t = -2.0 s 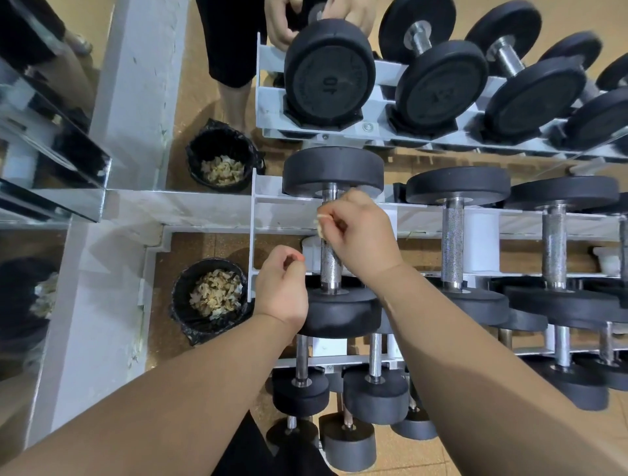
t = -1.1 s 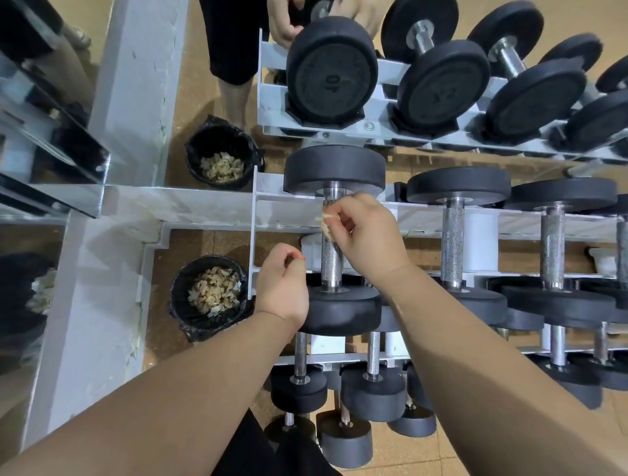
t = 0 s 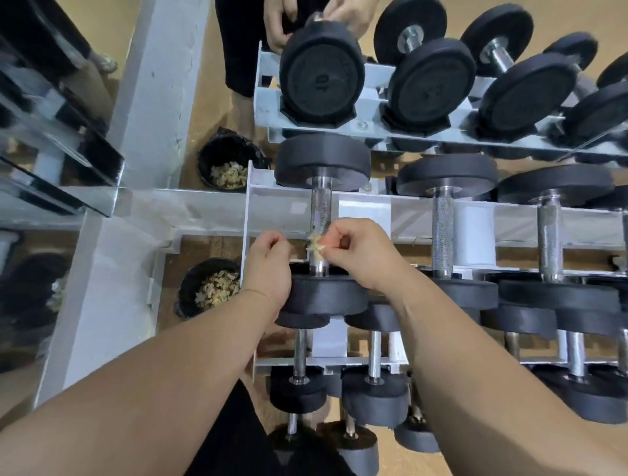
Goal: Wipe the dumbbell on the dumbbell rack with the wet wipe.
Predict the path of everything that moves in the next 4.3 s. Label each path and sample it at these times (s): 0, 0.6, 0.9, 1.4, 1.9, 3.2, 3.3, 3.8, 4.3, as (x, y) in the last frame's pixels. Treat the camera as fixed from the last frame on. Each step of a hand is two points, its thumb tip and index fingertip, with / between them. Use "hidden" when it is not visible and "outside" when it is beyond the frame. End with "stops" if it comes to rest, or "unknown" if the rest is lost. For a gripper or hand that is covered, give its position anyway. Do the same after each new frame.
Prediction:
crumpled brown-stained wet wipe: (315, 245) (312, 238) (303, 225) (304, 234) (306, 240) (308, 214) (307, 254) (331, 200) (324, 197)
left hand: (288, 247)/(294, 248) (287, 244)/(294, 250) (297, 244)/(295, 240) (308, 279)/(284, 246) (314, 279)/(287, 244) (306, 278)/(281, 243) (301, 276)/(280, 245) (311, 246)/(286, 231) (303, 255)/(288, 232)
right hand: (323, 252)/(329, 253) (318, 233)/(311, 229) (309, 235)/(305, 223) (303, 234)/(306, 237) (308, 247)/(310, 242) (310, 217)/(310, 212) (317, 252)/(309, 247) (337, 207)/(338, 205) (331, 200)/(329, 199)

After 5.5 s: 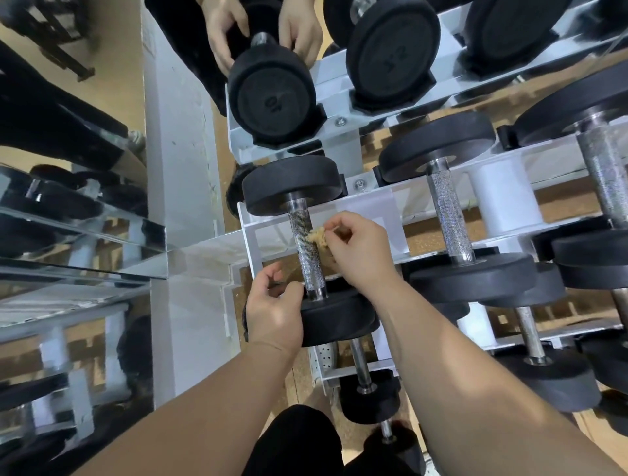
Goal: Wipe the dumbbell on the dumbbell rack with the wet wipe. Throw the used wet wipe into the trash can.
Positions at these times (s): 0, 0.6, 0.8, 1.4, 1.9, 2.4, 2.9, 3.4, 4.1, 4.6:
crumpled brown-stained wet wipe: (317, 237) (306, 214) (315, 246) (310, 224) (306, 217) (296, 216) (294, 242) (292, 234) (187, 293) hidden
left hand: (295, 284)/(285, 263) (296, 282)/(287, 264) (297, 284)/(291, 264) (296, 285)/(293, 268) (294, 284)/(290, 267) (298, 278)/(291, 265) (303, 277)/(289, 262) (300, 305)/(285, 278) (168, 290)/(173, 282) (161, 332)/(163, 325)
right hand: (331, 234)/(328, 234) (308, 218)/(314, 224) (313, 251)/(322, 258) (309, 223)/(317, 231) (308, 212)/(309, 217) (296, 221)/(304, 225) (299, 242)/(302, 243) (296, 237)/(297, 238) (194, 287)/(190, 290) (201, 320)/(207, 300)

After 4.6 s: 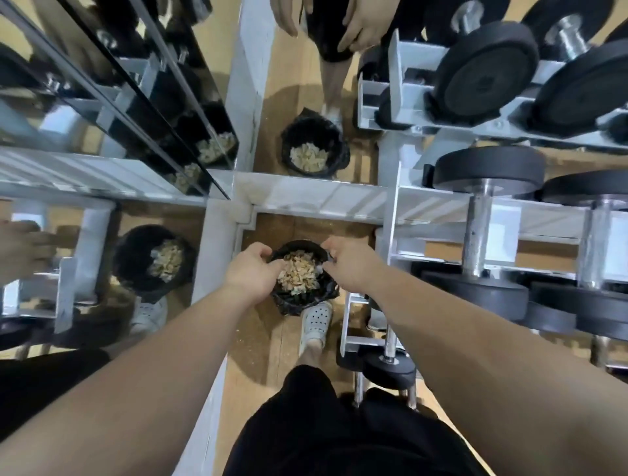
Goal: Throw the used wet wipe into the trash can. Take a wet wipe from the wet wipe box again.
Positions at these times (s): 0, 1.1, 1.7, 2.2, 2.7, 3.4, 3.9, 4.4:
left hand: (284, 259)/(271, 251) outside outside outside outside outside outside outside
right hand: (324, 260)/(323, 243) outside outside outside outside outside outside outside

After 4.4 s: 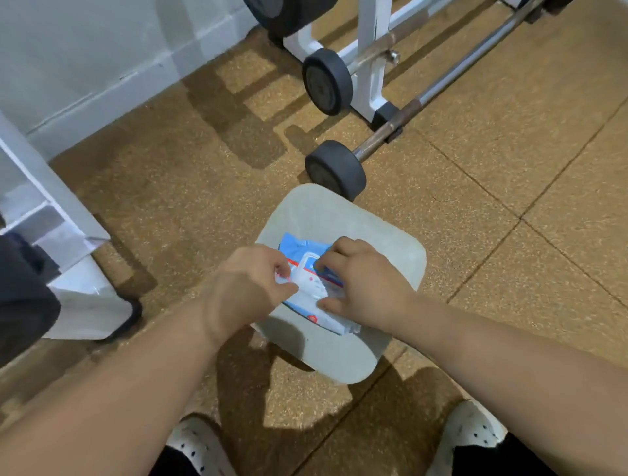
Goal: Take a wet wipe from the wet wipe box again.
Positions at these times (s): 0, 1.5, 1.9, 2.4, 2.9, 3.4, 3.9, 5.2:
blue and white wet wipe pack: (312, 285) (317, 292) (316, 292) (321, 290) (321, 291) (324, 289) (322, 288) (334, 285)
clean white wet wipe: hidden hidden hidden hidden hidden hidden (328, 266) (392, 248)
left hand: (294, 285)/(286, 278) (297, 264)/(287, 271) (295, 266)/(287, 271) (298, 267)/(289, 270) (297, 266)/(289, 270) (298, 266)/(288, 270) (298, 267)/(287, 271) (327, 278)/(337, 285)
right hand: (319, 305)/(319, 269) (321, 278)/(330, 282) (323, 271)/(331, 279) (329, 268)/(336, 276) (326, 276)/(329, 278) (323, 267)/(335, 267) (327, 270)/(332, 266) (362, 209)/(360, 226)

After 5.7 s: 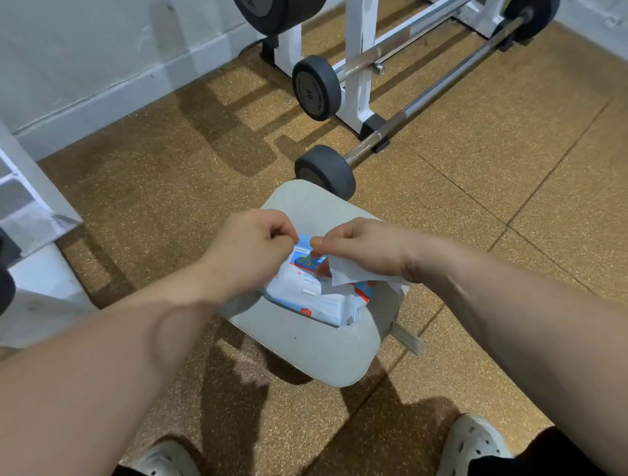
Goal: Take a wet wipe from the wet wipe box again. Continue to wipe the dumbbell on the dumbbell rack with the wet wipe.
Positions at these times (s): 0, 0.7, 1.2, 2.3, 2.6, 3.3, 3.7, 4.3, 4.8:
blue and white wet wipe pack: (316, 286) (268, 259) stops
clean white wet wipe: (355, 272) (207, 61) hidden outside outside outside outside outside outside
left hand: (281, 240)/(295, 246) (193, 28)/(198, 42) unknown
right hand: (309, 238)/(317, 261) (211, 56)/(214, 51) unknown

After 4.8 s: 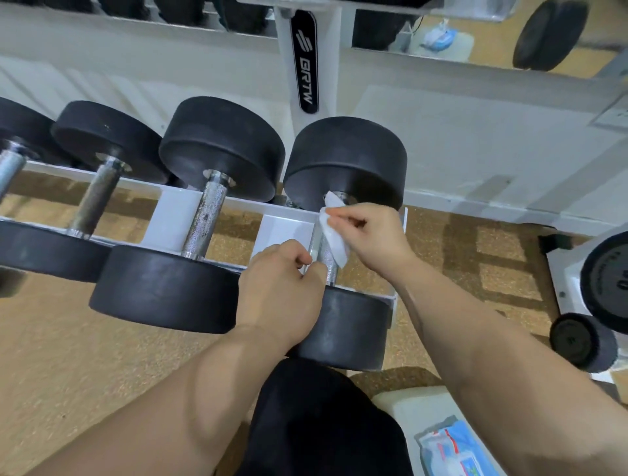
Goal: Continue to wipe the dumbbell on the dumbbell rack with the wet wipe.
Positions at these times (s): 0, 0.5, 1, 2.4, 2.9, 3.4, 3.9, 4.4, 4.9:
clean white wet wipe: (334, 228) (330, 226) (314, 244) (338, 225) (341, 227) (341, 246) (339, 268) (340, 257) (334, 222)
left hand: (313, 259)/(312, 266) (285, 258)/(290, 272) (277, 268)/(280, 275) (326, 272)/(295, 257) (324, 274)/(299, 262) (322, 274)/(299, 266) stops
right hand: (331, 219)/(327, 210) (322, 230)/(319, 223) (309, 256)/(314, 262) (335, 219)/(328, 211) (338, 214)/(333, 207) (339, 233)/(344, 234) (332, 259)/(343, 260) (333, 247)/(342, 250) (336, 219)/(337, 221)

